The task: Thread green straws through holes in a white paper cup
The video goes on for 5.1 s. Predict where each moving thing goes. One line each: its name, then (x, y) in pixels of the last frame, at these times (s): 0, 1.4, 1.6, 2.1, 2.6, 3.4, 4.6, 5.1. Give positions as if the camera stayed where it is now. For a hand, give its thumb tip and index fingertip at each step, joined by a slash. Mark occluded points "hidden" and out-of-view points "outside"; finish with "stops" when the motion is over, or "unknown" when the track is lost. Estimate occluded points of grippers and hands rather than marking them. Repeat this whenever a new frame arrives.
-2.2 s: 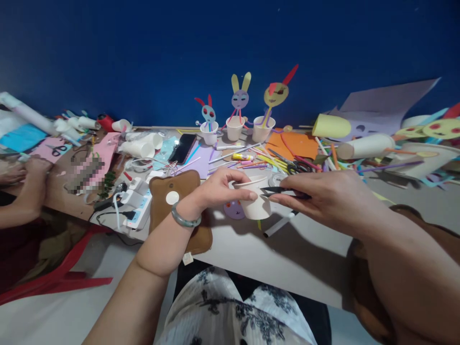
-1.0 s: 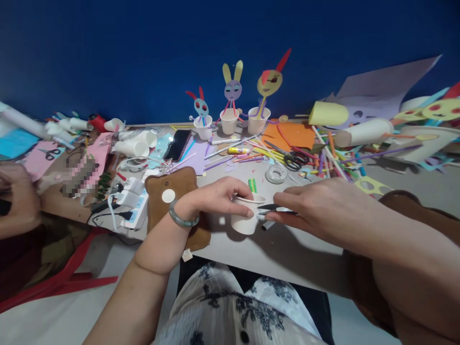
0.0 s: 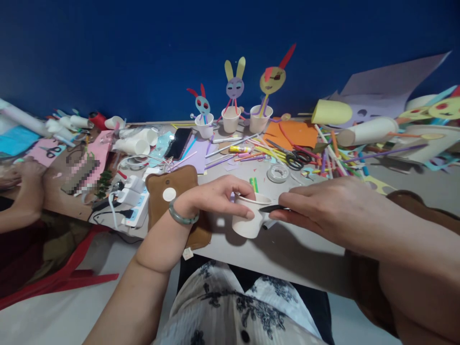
white paper cup: (249, 219) (265, 193) (267, 191) (268, 189) (264, 178) (262, 176) (265, 183) (269, 184)
black thread snips: (276, 209) (281, 182) (282, 181) (283, 179) (287, 171) (280, 177) stops
thin white stick: (251, 201) (251, 171) (252, 171) (251, 169) (246, 164) (249, 168) (253, 173) (251, 169)
left hand: (259, 220)/(246, 212) (267, 187)/(248, 188) (267, 186)/(251, 187) (266, 183)/(252, 186) (263, 177)/(249, 180) (265, 180)/(250, 181) (269, 186)/(247, 185) (266, 182)/(252, 184)
right hand: (273, 212)/(301, 215) (273, 185)/(286, 193) (273, 183)/(288, 193) (273, 180)/(287, 192) (277, 169)/(286, 184) (268, 179)/(284, 187) (270, 183)/(288, 192) (271, 180)/(288, 190)

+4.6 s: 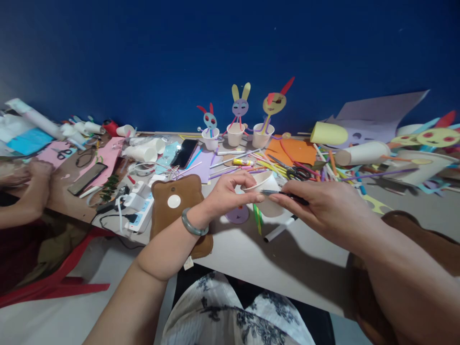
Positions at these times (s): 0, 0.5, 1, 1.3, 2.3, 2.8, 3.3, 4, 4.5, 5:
white paper cup: (268, 196) (271, 196) (269, 190) (264, 182) (257, 178) (253, 179) (255, 179) (255, 179) (256, 179) (252, 192)
black thread snips: (284, 195) (284, 192) (284, 184) (289, 174) (267, 186) (262, 189) (267, 184) (269, 185) (269, 185) (278, 185)
thin white stick: (257, 185) (255, 182) (252, 178) hidden hidden hidden hidden hidden (243, 170) (250, 173)
left hand: (272, 198)/(251, 197) (269, 195)/(255, 195) (265, 189)/(253, 189) (264, 187)/(257, 180) (252, 175)/(244, 177) (245, 179)/(243, 179) (252, 175)/(246, 177) (253, 172)/(246, 175) (256, 174)/(248, 178) (255, 181)/(252, 180)
right hand: (273, 196)/(289, 206) (273, 192)/(289, 204) (272, 182)/(279, 195) (266, 186)/(288, 180) (252, 195)/(263, 187) (250, 197)/(259, 188) (251, 195)/(261, 185) (249, 195)/(260, 184) (250, 194)/(263, 186) (263, 187)/(280, 193)

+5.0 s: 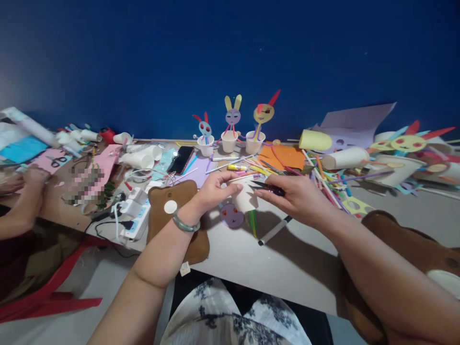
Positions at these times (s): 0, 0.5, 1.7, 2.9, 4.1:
white paper cup: (245, 196) (241, 202) (241, 221) (248, 201) (252, 204)
black thread snips: (269, 189) (269, 195) (271, 210) (268, 192) (268, 187)
thin white stick: (242, 178) (242, 186) (248, 203) (248, 184) (246, 188)
left hand: (247, 185)/(245, 185) (244, 192)/(246, 190) (252, 211)/(252, 209) (252, 189)/(246, 189) (252, 194)/(245, 195)
right hand: (255, 190)/(271, 196) (255, 196)/(273, 201) (259, 213)/(281, 218) (256, 192)/(271, 202) (253, 190)/(258, 190)

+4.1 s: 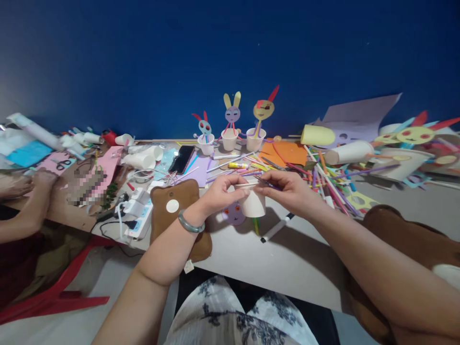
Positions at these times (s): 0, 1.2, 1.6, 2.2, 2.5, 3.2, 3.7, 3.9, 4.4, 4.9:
white paper cup: (253, 201) (253, 208) (252, 205) (253, 203) (252, 200) (256, 191) stops
thin white stick: (247, 185) (245, 190) (245, 190) (246, 188) (247, 184) (243, 175) stops
left hand: (253, 192)/(245, 192) (254, 197)/(246, 196) (249, 195)/(245, 194) (251, 192)/(244, 193) (249, 191)/(243, 190) (251, 181)/(245, 184) stops
right hand: (253, 187)/(259, 187) (250, 192)/(257, 195) (251, 191)/(262, 196) (250, 190)/(259, 192) (253, 185)/(261, 187) (257, 185)/(260, 181) (258, 184)/(262, 186) stops

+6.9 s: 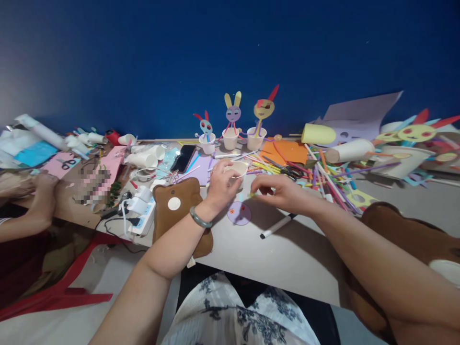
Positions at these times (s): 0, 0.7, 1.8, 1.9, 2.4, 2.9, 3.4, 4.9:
white paper cup: (237, 175) (241, 180) (258, 194) (258, 194) (263, 198) (259, 193) stops
green straws: (253, 196) (268, 168) (275, 182) (275, 182) (274, 190) (267, 188) (274, 185) (265, 190)
left hand: (241, 178)/(240, 179) (248, 189)/(236, 159) (274, 213)/(262, 175) (273, 212)/(261, 174) (272, 218)/(268, 173) (273, 212)/(263, 178) (273, 210)/(255, 176) (273, 210)/(252, 181)
right hand: (252, 196)/(253, 197) (264, 164)/(266, 169) (272, 182)/(273, 183) (273, 183)/(273, 184) (276, 186)/(274, 191) (273, 187)/(270, 192) (273, 182)/(279, 189) (270, 185)/(272, 195)

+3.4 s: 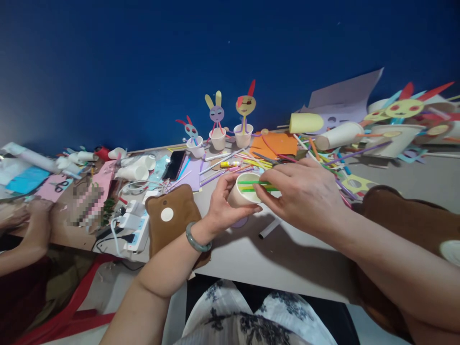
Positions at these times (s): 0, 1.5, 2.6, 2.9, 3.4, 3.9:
white paper cup: (246, 191) (246, 192) (246, 193) (251, 193) (255, 190) (251, 178)
green straws: (257, 186) (249, 192) (250, 194) (257, 190) (264, 188) (262, 169)
left hand: (263, 211)/(242, 177) (263, 210)/(239, 182) (260, 204)/(243, 183) (253, 200)/(247, 181) (246, 186)/(241, 188) (237, 180)/(234, 182)
right hand: (258, 182)/(266, 187) (256, 184)/(261, 195) (250, 190)/(256, 196) (255, 184)/(260, 191) (257, 181)/(260, 189) (251, 172)/(265, 146)

